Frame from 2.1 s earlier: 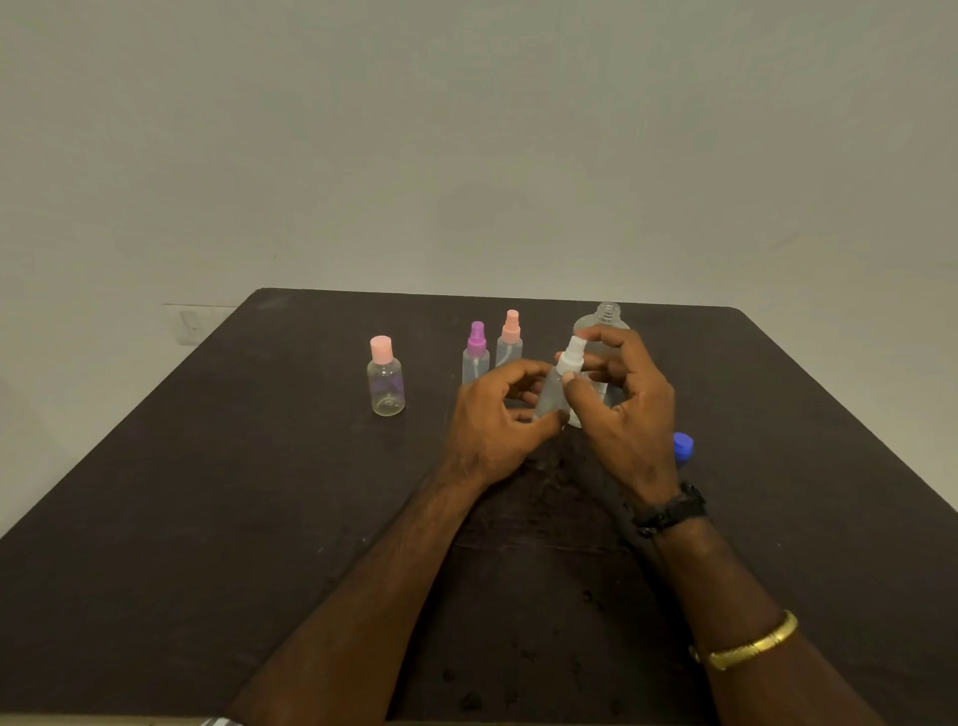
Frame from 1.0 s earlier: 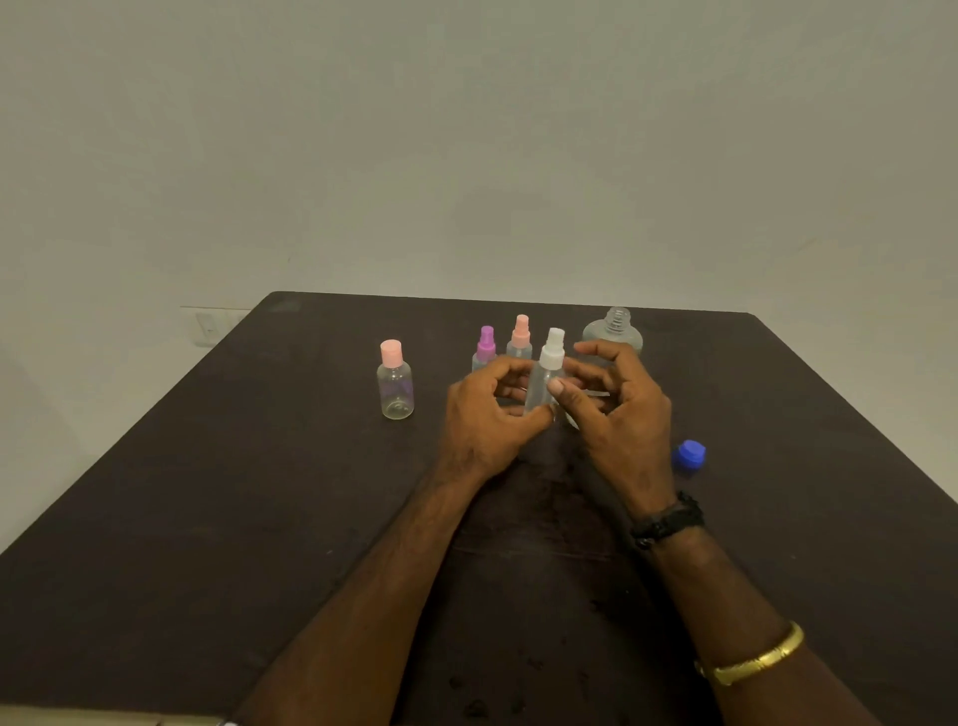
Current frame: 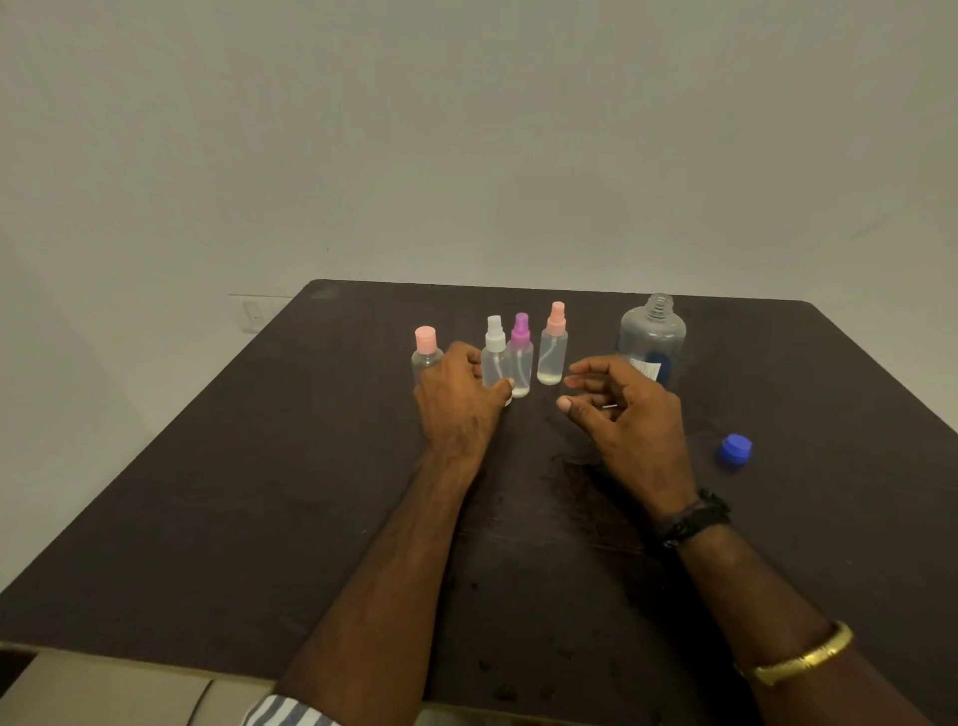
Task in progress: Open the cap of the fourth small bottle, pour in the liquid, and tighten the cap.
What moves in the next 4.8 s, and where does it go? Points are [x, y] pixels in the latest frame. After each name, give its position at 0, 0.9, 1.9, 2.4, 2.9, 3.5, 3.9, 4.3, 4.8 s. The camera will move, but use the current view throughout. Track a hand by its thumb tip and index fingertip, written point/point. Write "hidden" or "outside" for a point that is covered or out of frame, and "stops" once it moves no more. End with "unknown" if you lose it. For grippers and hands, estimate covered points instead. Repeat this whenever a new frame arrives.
small round clear bottle: [424, 365] [424, 373] [470, 347] [602, 396] [632, 421] [616, 415] [607, 409] stops
pink screw cap: [425, 338] [425, 339] [460, 303] [584, 353] [620, 375] [616, 376] [609, 374] [614, 378] [624, 371]
left hand: [509, 374]/[479, 357] [451, 363]/[422, 352] [489, 347]/[450, 323] [591, 410]/[561, 360] [613, 428]/[592, 379] [597, 424]/[588, 372] [593, 420]/[578, 368] stops
right hand: [565, 399]/[575, 371] [499, 395]/[507, 365] [530, 371]/[545, 342] [614, 355]/[616, 341] [594, 374]/[622, 364] [597, 378]/[607, 342] [610, 375]/[619, 335] [593, 382]/[612, 338] [605, 376]/[624, 340]

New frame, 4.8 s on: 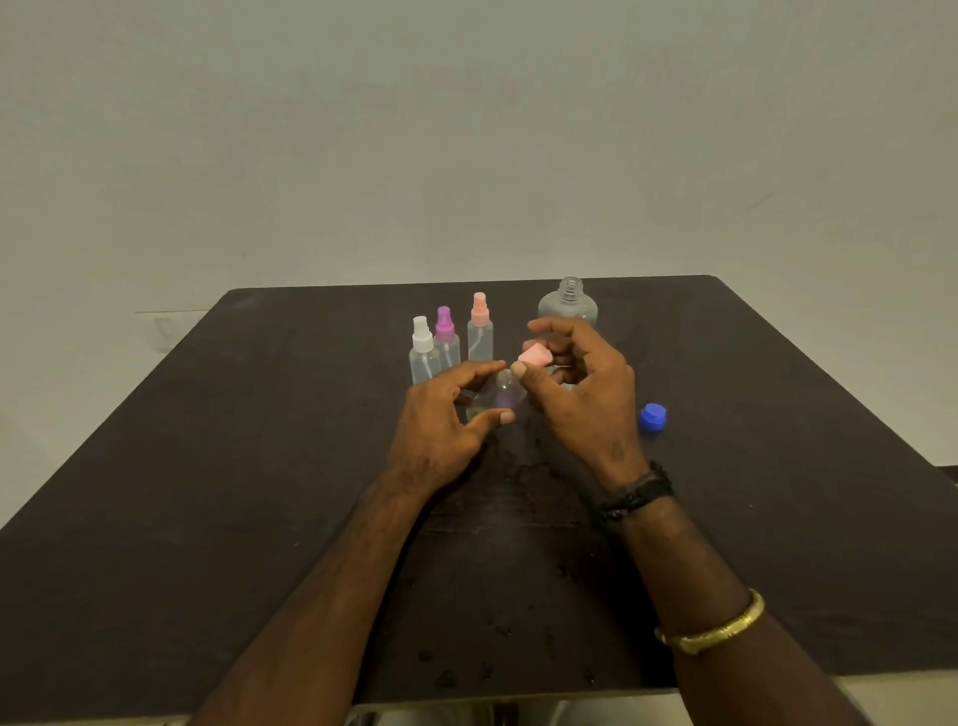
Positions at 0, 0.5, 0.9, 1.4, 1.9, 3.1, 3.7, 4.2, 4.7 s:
pink screw cap: [534, 356] [544, 398] [548, 421] stops
large clear bottle with blue label: [567, 311] [567, 311] [567, 311] [567, 311] [565, 343] [580, 316] stops
left hand: [515, 411]/[501, 357] [501, 401]/[474, 354] [502, 402]/[476, 358] [502, 391]/[472, 350] [507, 393]/[477, 351] [516, 402]/[490, 355] [513, 404]/[487, 357] stops
right hand: [520, 363]/[536, 327] [529, 401]/[528, 394] [533, 422]/[536, 411] [557, 340]/[606, 301] [535, 343]/[592, 296] [576, 338]/[568, 286] [585, 340]/[564, 287] [590, 338]/[561, 290] [593, 336]/[564, 288]

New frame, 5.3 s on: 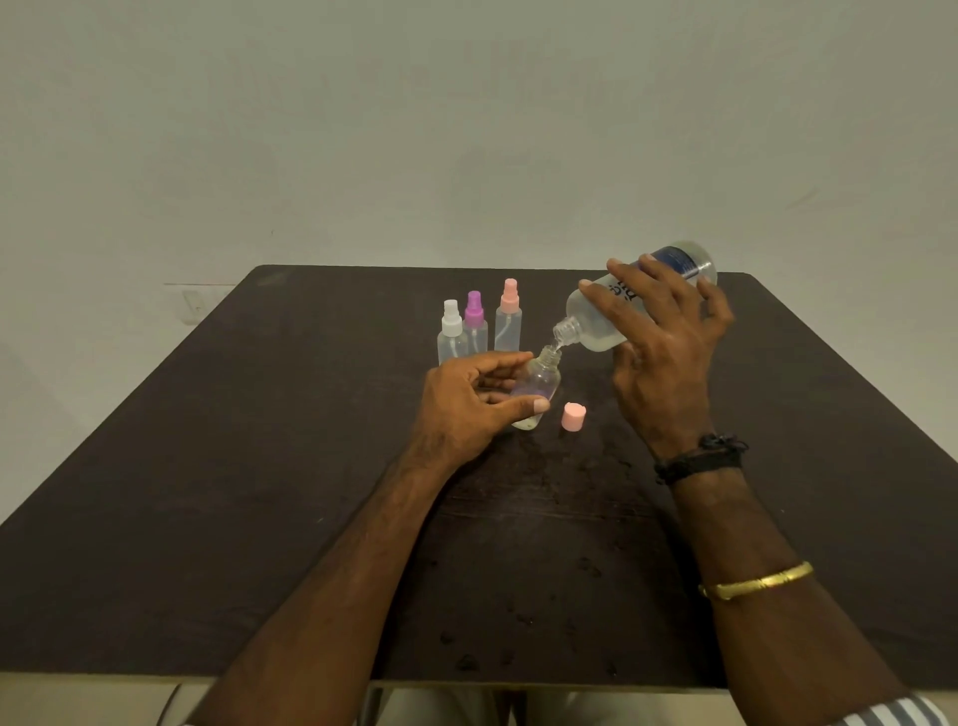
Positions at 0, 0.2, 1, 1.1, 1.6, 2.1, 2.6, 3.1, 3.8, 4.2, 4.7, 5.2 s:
large clear bottle with blue label: [638, 295] [638, 295] [635, 295] [635, 295] [634, 294] [632, 294] [629, 295] [628, 294] [627, 295] [625, 297] [615, 315] [589, 332]
right hand: [626, 325]/[598, 278] [626, 325]/[598, 277] [624, 324]/[589, 287] [625, 326]/[589, 287] [626, 322]/[587, 287] [629, 330]/[585, 290] [616, 324]/[578, 293] [618, 326]/[577, 294] [617, 332]/[575, 296] [614, 336]/[573, 300] [610, 347]/[582, 292] [564, 359]/[599, 286]

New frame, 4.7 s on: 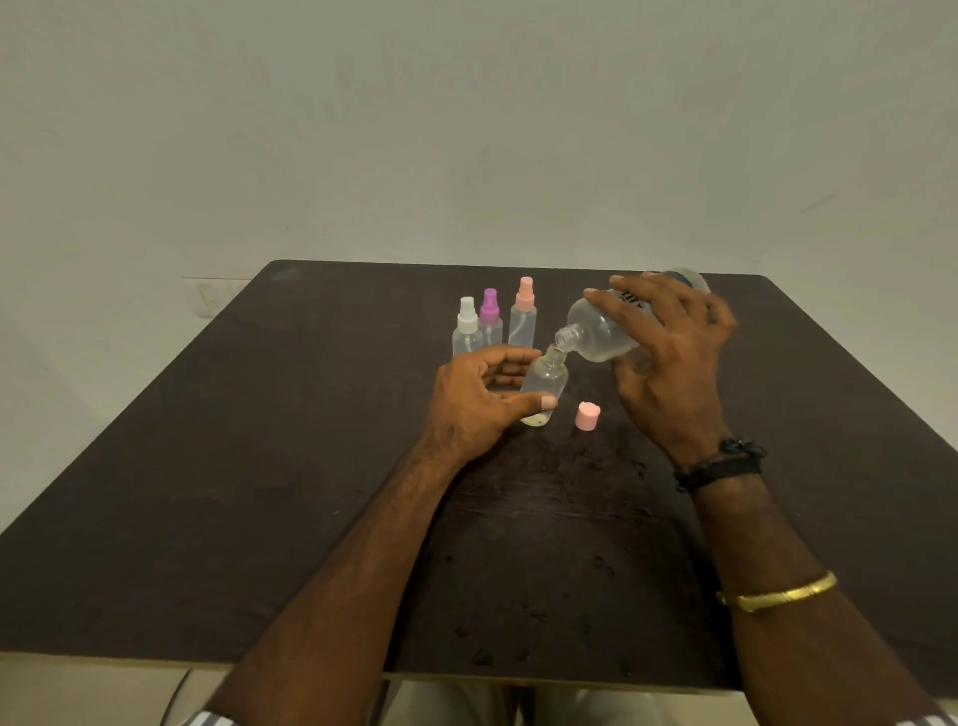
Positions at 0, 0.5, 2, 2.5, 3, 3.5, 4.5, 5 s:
pink screw cap: [587, 416] [587, 416] [587, 416] [585, 413] [580, 350] [561, 362] stops
large clear bottle with blue label: [632, 314] [606, 331] stops
right hand: [626, 347]/[599, 290] [579, 358]/[616, 285] [569, 369]/[576, 360] [571, 418]/[559, 396] [576, 355]/[588, 336] [565, 367]/[557, 340] [565, 360]/[572, 346] [563, 361]/[558, 341]

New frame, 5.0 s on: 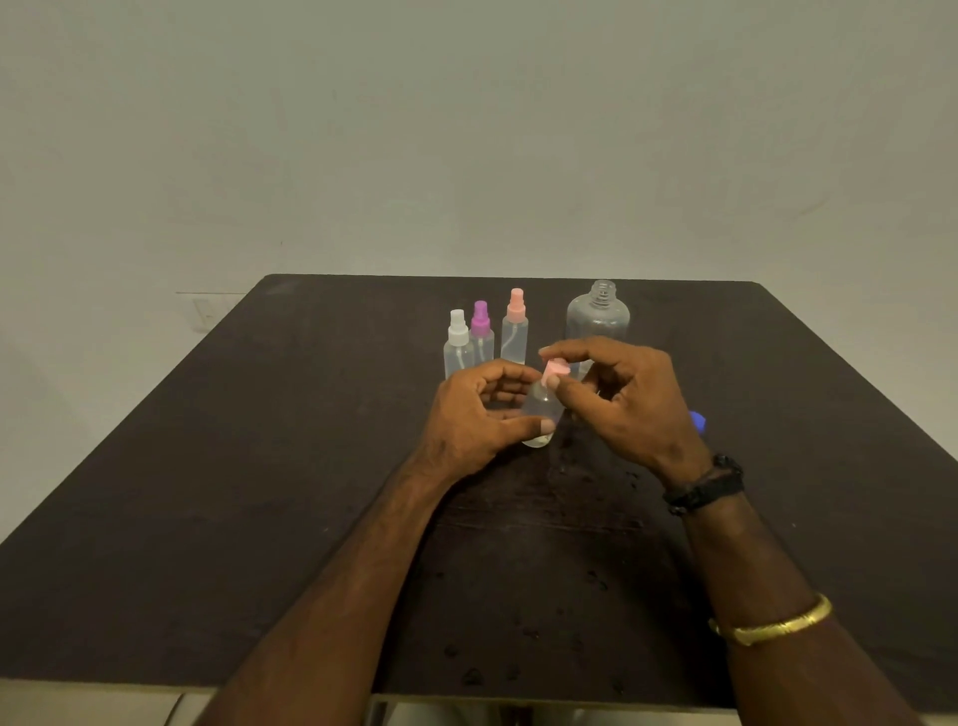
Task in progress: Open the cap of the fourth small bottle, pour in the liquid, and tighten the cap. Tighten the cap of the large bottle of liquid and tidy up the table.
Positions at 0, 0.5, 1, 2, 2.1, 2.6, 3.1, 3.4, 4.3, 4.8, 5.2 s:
small round clear bottle: [543, 410] [543, 410] [530, 409] [443, 390] stops
pink screw cap: [555, 371] [555, 372] [540, 369] [442, 352] stops
blue screw cap: [698, 422] [698, 422] [698, 422] [698, 422] [698, 422] [698, 422] [698, 422] [694, 418] [688, 409] [645, 289] [609, 278]
left hand: [549, 420]/[535, 376] [547, 419]/[534, 367] [535, 417]/[524, 373] [462, 394]/[429, 361] [460, 394]/[427, 360] [444, 342]/[395, 310] [530, 338]/[486, 299] [608, 350]/[554, 296] [622, 367]/[544, 307] [628, 352]/[562, 303] [612, 350]/[569, 304]
right hand: [554, 372]/[548, 353] [552, 377]/[544, 348] [538, 379]/[541, 340] [525, 382]/[529, 358] [526, 382]/[530, 358] [534, 374]/[536, 353] [561, 349]/[569, 329] [602, 350]/[617, 342] [683, 406]/[673, 385] [643, 296]/[647, 277] [615, 287]/[610, 265]

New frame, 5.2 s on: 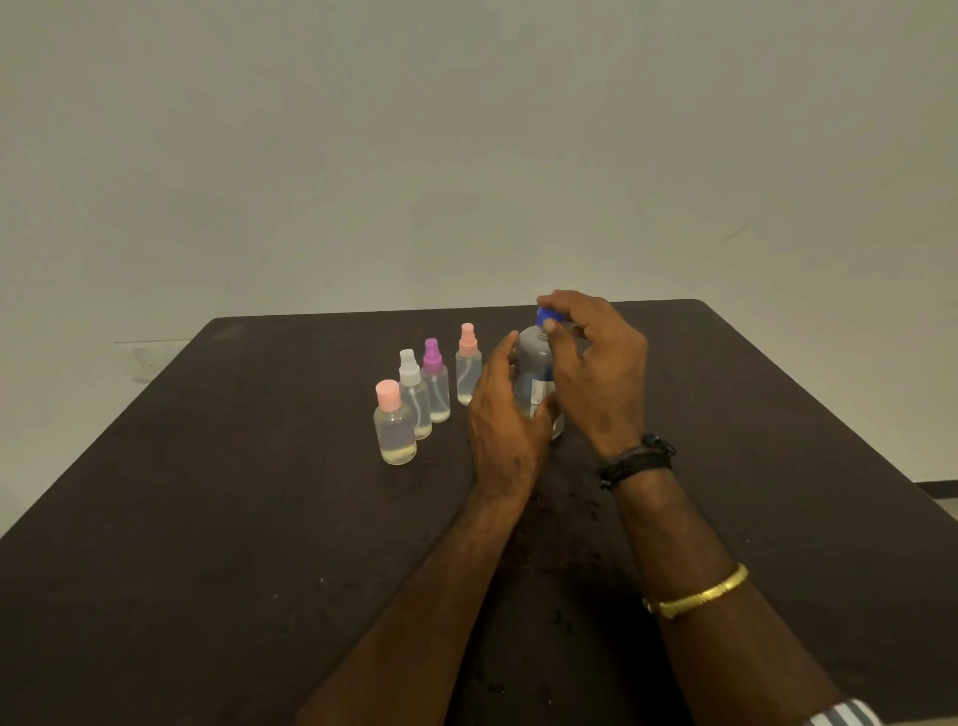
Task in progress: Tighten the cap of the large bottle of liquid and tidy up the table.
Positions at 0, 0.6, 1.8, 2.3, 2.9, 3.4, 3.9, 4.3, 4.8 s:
small round clear bottle: [395, 433] [395, 433] [395, 433] [395, 433] [395, 433] [395, 433] [395, 433] [388, 418] [372, 408]
pink screw cap: [388, 394] [388, 394] [388, 394] [388, 394] [388, 394] [388, 394] [388, 394] [383, 391] [369, 380]
large clear bottle with blue label: [539, 376] [539, 379] [574, 368] [590, 371] stops
blue screw cap: [549, 314] [548, 315] [586, 304] [600, 310] stops
small spray bottle with pink nozzle: [469, 364] [469, 364] [469, 364] [469, 364] [469, 364] [469, 364] [469, 364] [459, 375] [448, 386]
left hand: [561, 381]/[516, 338] [559, 385]/[513, 335] [577, 399]/[514, 341] [579, 402]/[519, 342] [543, 389]/[506, 334] [468, 373]/[404, 331] [444, 416]/[366, 376] [437, 413]/[399, 389] [421, 416]/[399, 388]
right hand: [557, 320]/[551, 299] [554, 325]/[554, 305] [562, 377]/[597, 314] [575, 380]/[614, 321] [575, 361]/[636, 311] [484, 370]/[512, 325] [436, 400]/[486, 326] [459, 393]/[469, 348] [433, 406]/[437, 367]

